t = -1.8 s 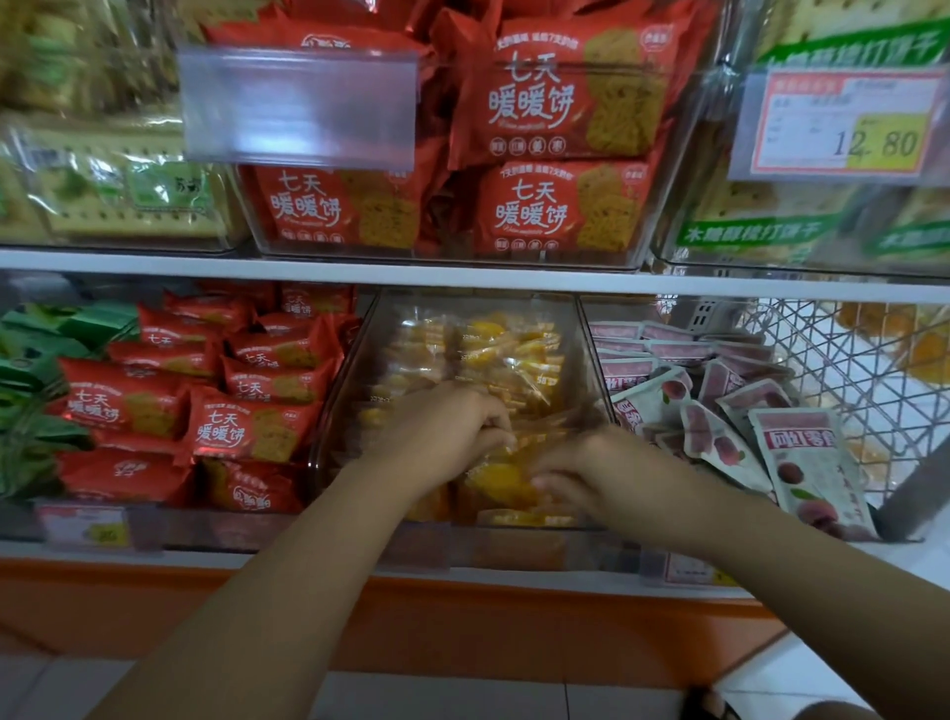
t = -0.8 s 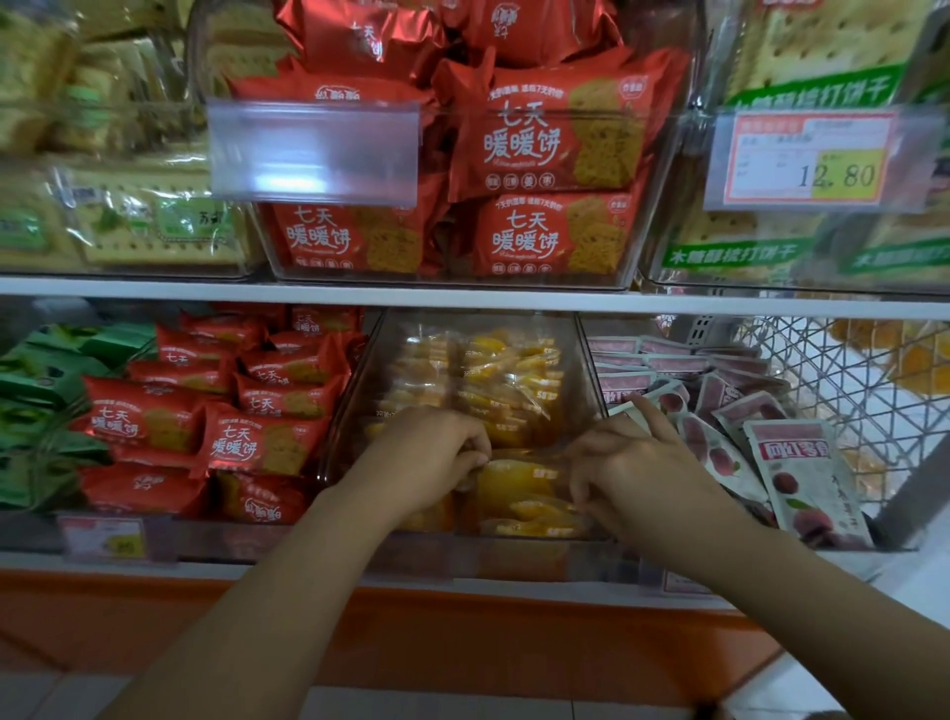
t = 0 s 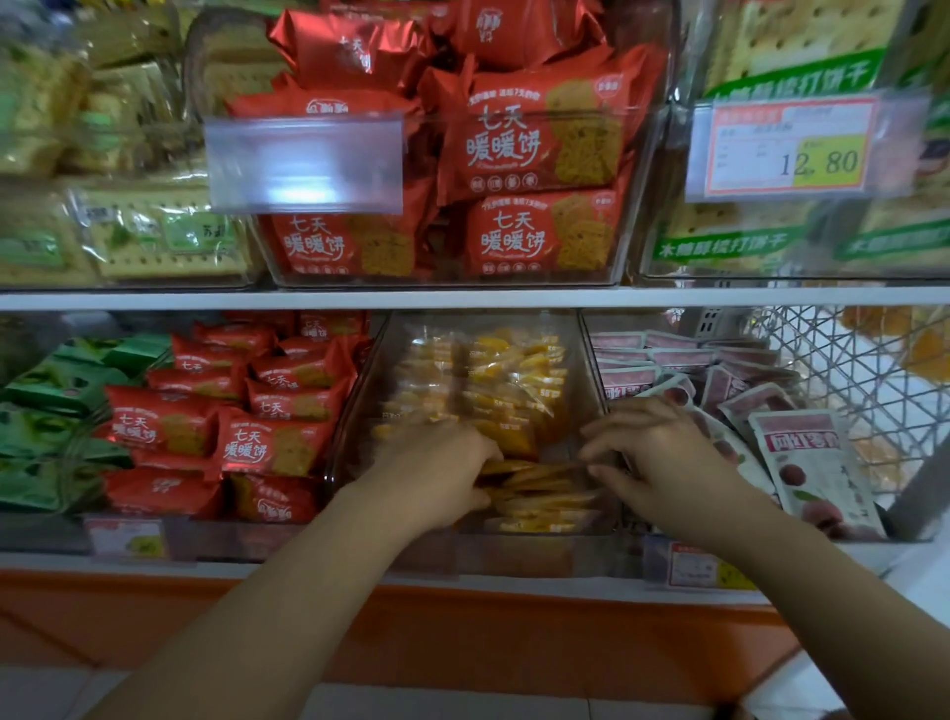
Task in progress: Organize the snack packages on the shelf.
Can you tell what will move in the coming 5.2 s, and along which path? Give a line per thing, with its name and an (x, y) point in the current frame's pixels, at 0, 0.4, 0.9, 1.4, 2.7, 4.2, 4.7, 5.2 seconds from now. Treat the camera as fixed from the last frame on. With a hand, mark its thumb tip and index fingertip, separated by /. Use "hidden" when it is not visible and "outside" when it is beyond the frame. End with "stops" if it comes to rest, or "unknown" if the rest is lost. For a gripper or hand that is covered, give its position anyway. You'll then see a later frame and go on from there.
yellow snack packet in clear wrap: (531, 475) (528, 474) (524, 457) (518, 459) hidden hidden hidden hidden
left hand: (498, 487)/(509, 443) (489, 485)/(498, 456) (478, 446)/(469, 446) (479, 428)/(478, 441) (543, 429)/(525, 412) (537, 445)/(479, 408) (553, 437)/(517, 399) (543, 432)/(467, 401)
right hand: (588, 463)/(572, 456) (564, 478)/(558, 452) (555, 497)/(547, 444) (536, 449)/(543, 430) (589, 446)/(588, 385) (561, 396)/(542, 407) (542, 387)/(533, 382) (530, 384)/(528, 387)

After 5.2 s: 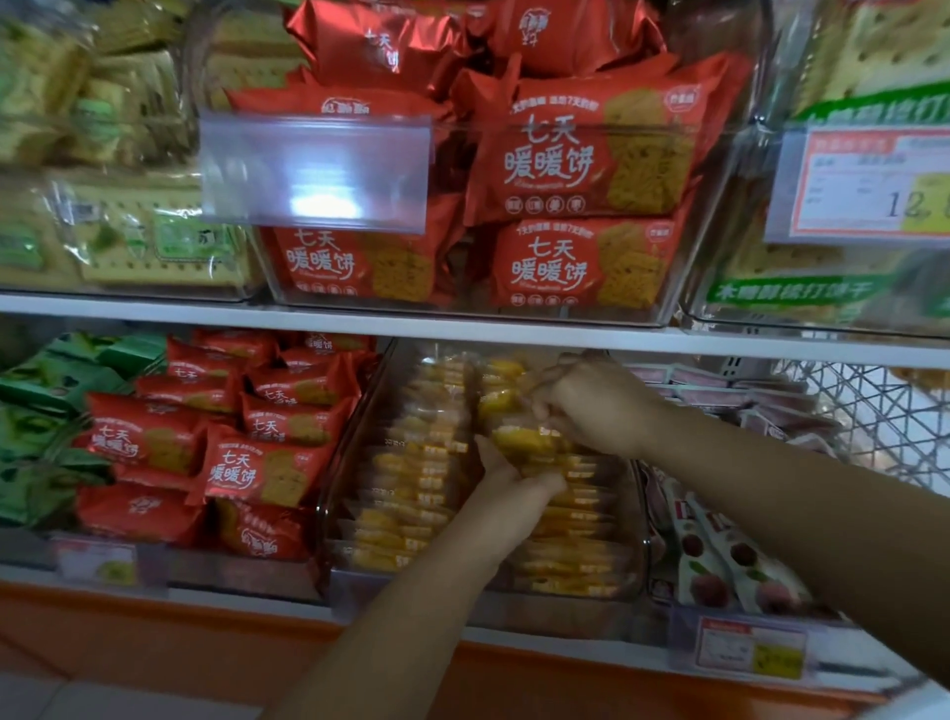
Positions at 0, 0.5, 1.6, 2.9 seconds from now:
yellow snack packet in clear wrap: (528, 436) (558, 444) (560, 435) hidden
yellow snack packet in clear wrap: (500, 401) (500, 401) (500, 401) (541, 376)
left hand: (561, 473)/(478, 429) (590, 474)/(563, 443) (579, 458)/(534, 399) (526, 359)/(519, 348)
right hand: (548, 418)/(545, 421) (585, 421)/(570, 423) (588, 409)/(585, 420) (580, 388)/(565, 400)

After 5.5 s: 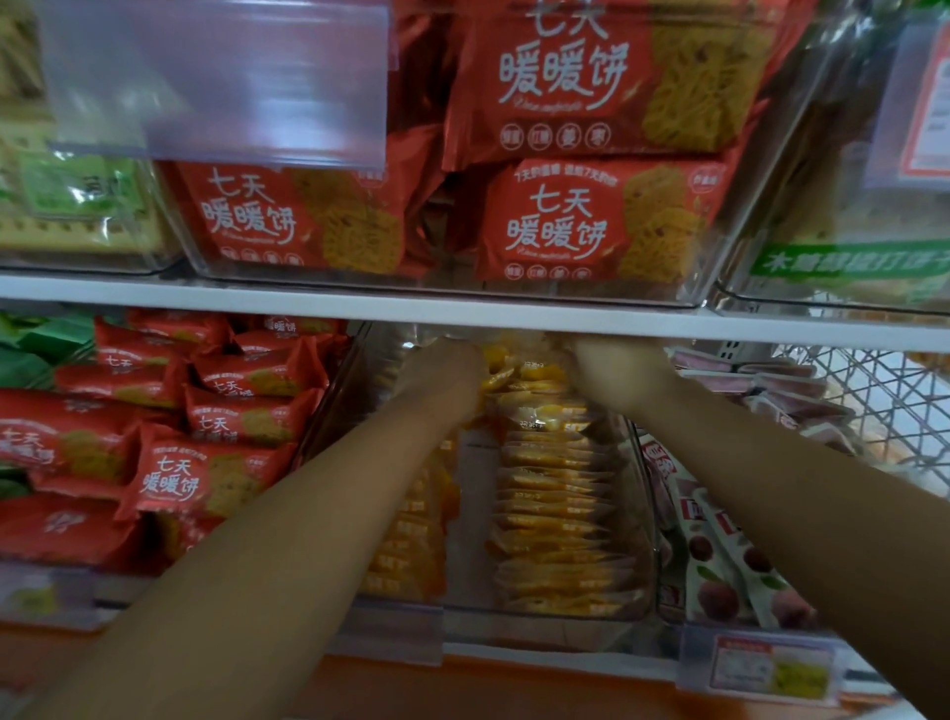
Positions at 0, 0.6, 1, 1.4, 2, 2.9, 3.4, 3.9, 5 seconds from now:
yellow snack packet in clear wrap: (505, 374) (497, 382) (478, 383) (481, 383) (510, 427) (567, 577) (540, 574) (563, 546) (563, 546)
left hand: (462, 381)/(471, 375) (451, 358)/(456, 346) (449, 374)/(453, 372) (375, 456)/(396, 420) (406, 502)/(426, 486) (533, 529)/(522, 527) (524, 537)/(521, 522) (511, 499)/(518, 445) (585, 415)/(495, 358)
right hand: (555, 353)/(553, 344) (534, 396)/(521, 392) (516, 367)/(500, 343) (486, 357)/(482, 357) (583, 403)/(574, 419) (592, 557)/(584, 569) (643, 654)/(612, 655) (577, 534)/(560, 528) (616, 414)/(601, 373)

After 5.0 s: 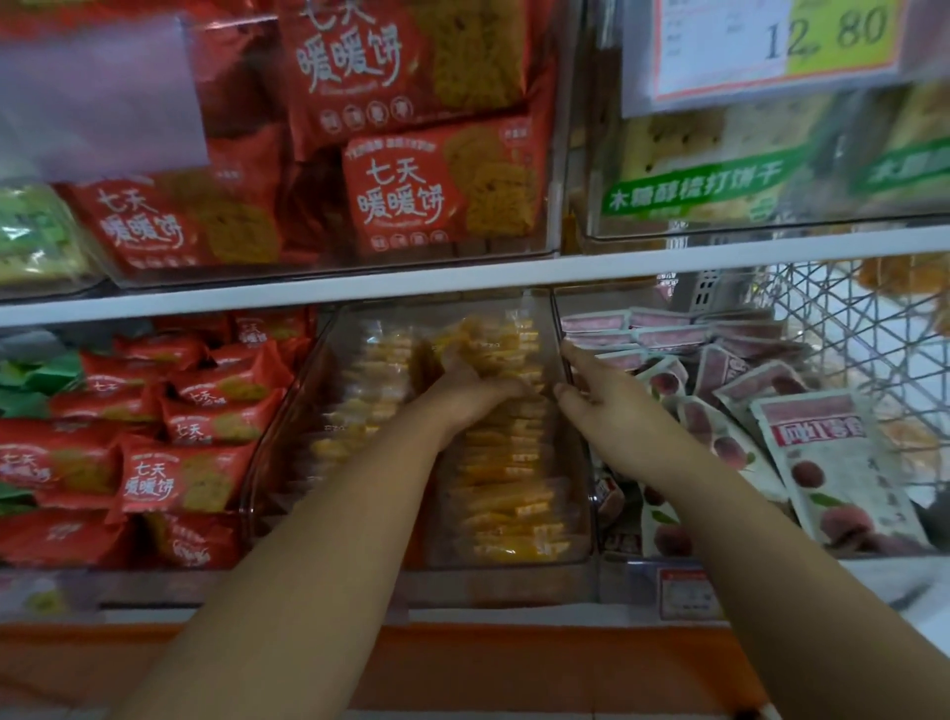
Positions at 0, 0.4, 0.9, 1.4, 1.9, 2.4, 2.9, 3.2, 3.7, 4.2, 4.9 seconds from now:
yellow snack packet in clear wrap: (453, 341) (453, 341) (453, 341) (453, 341) (453, 341) (448, 356) (466, 334) (461, 340) (452, 348) (433, 349) (430, 350)
left hand: (536, 383)/(454, 342) (545, 393)/(480, 346) (517, 344)/(471, 355) (506, 422)/(472, 394) (535, 423)/(464, 388) (361, 434)/(384, 414) (336, 427)/(355, 389) (350, 422)/(370, 388) (346, 424)/(364, 387) (326, 424)/(345, 389) (344, 416)/(360, 385)
right hand: (553, 376)/(540, 340) (549, 375)/(534, 333) (551, 379)/(532, 341) (553, 377)/(534, 348) (546, 380)/(528, 344) (432, 354)/(421, 332) (474, 304)/(468, 285) (501, 295)/(504, 284) (488, 341)/(484, 347) (417, 393)/(412, 377) (447, 373)/(431, 373)

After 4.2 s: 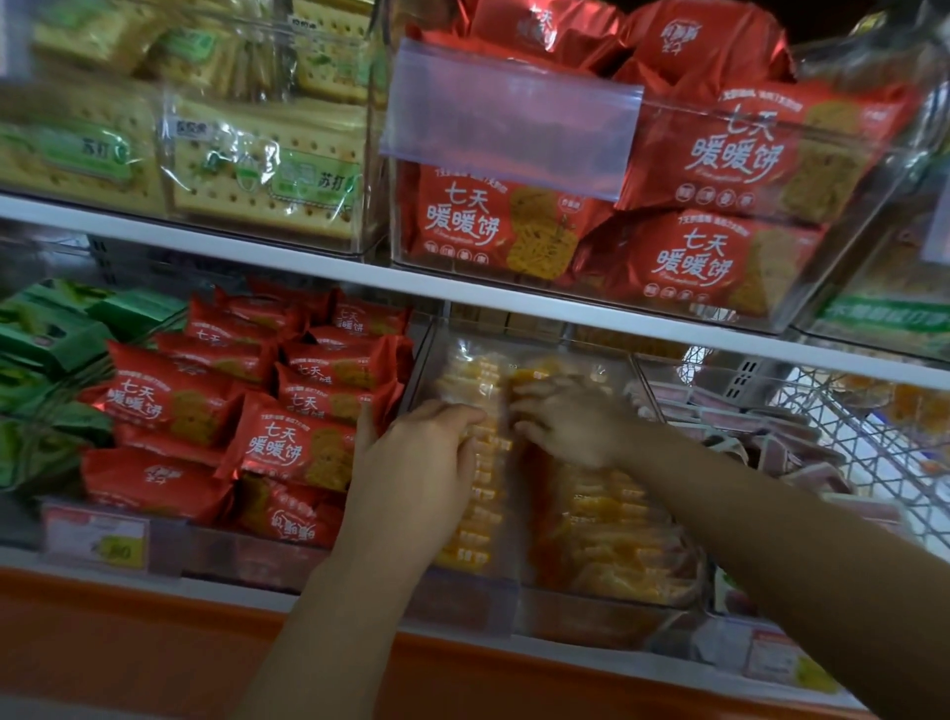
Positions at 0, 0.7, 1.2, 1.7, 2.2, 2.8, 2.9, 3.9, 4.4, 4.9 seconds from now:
yellow snack packet in clear wrap: (534, 380) (532, 381) (531, 382) (531, 382) (531, 382) (531, 382) (531, 382) (530, 385) (503, 366) (476, 347)
left hand: (475, 428)/(491, 399) (484, 424)/(497, 399) (421, 414)/(439, 387) (373, 419)/(400, 386) (429, 442)/(447, 410) (437, 457)/(449, 436) (440, 458)/(452, 435) (464, 438)/(465, 397) stops
right hand: (513, 418)/(500, 401) (535, 405)/(518, 402) (535, 412)/(522, 423) (501, 430)/(491, 422) (509, 463)/(484, 468) (471, 457)/(448, 430) (484, 459)/(448, 433) (541, 359)/(538, 349) unknown

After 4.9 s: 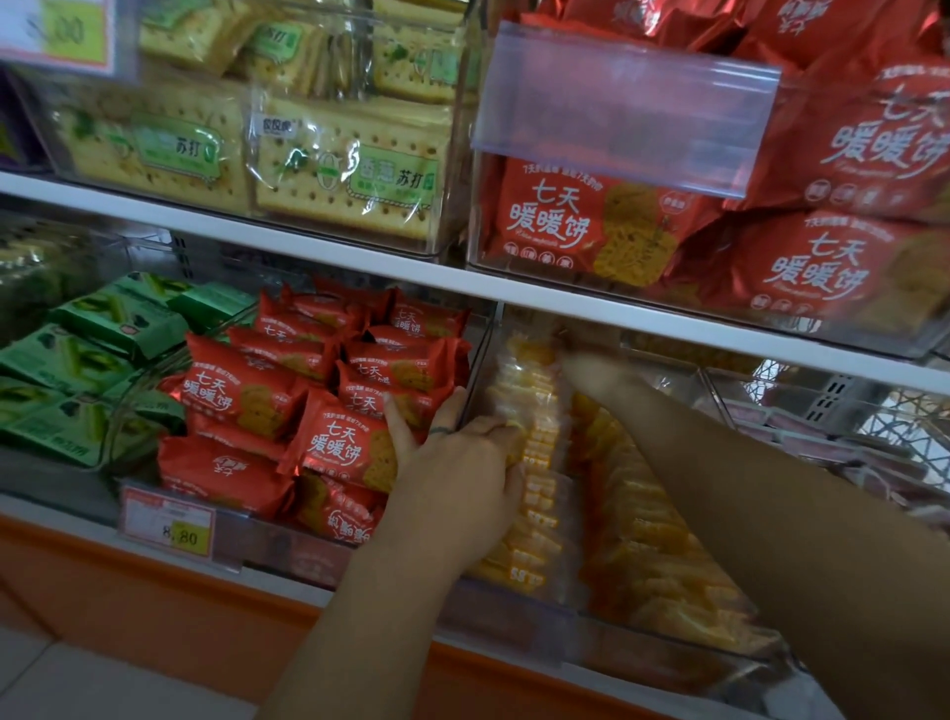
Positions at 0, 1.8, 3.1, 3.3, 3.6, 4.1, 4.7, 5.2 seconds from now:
yellow snack packet in clear wrap: (534, 353) (522, 370) stops
left hand: (525, 446)/(527, 404) (533, 464)/(515, 438) (538, 455)/(525, 408) (538, 458)/(522, 418) (539, 455)/(527, 412) (675, 436)/(649, 385) (671, 431)/(614, 400) (618, 398)/(632, 409)
right hand: (546, 347)/(542, 346) (513, 372)/(511, 356) (518, 387)/(523, 348) (511, 372)/(507, 357) (586, 407)/(558, 377) (725, 447)/(698, 420) (728, 451)/(693, 416) (725, 442)/(701, 407)

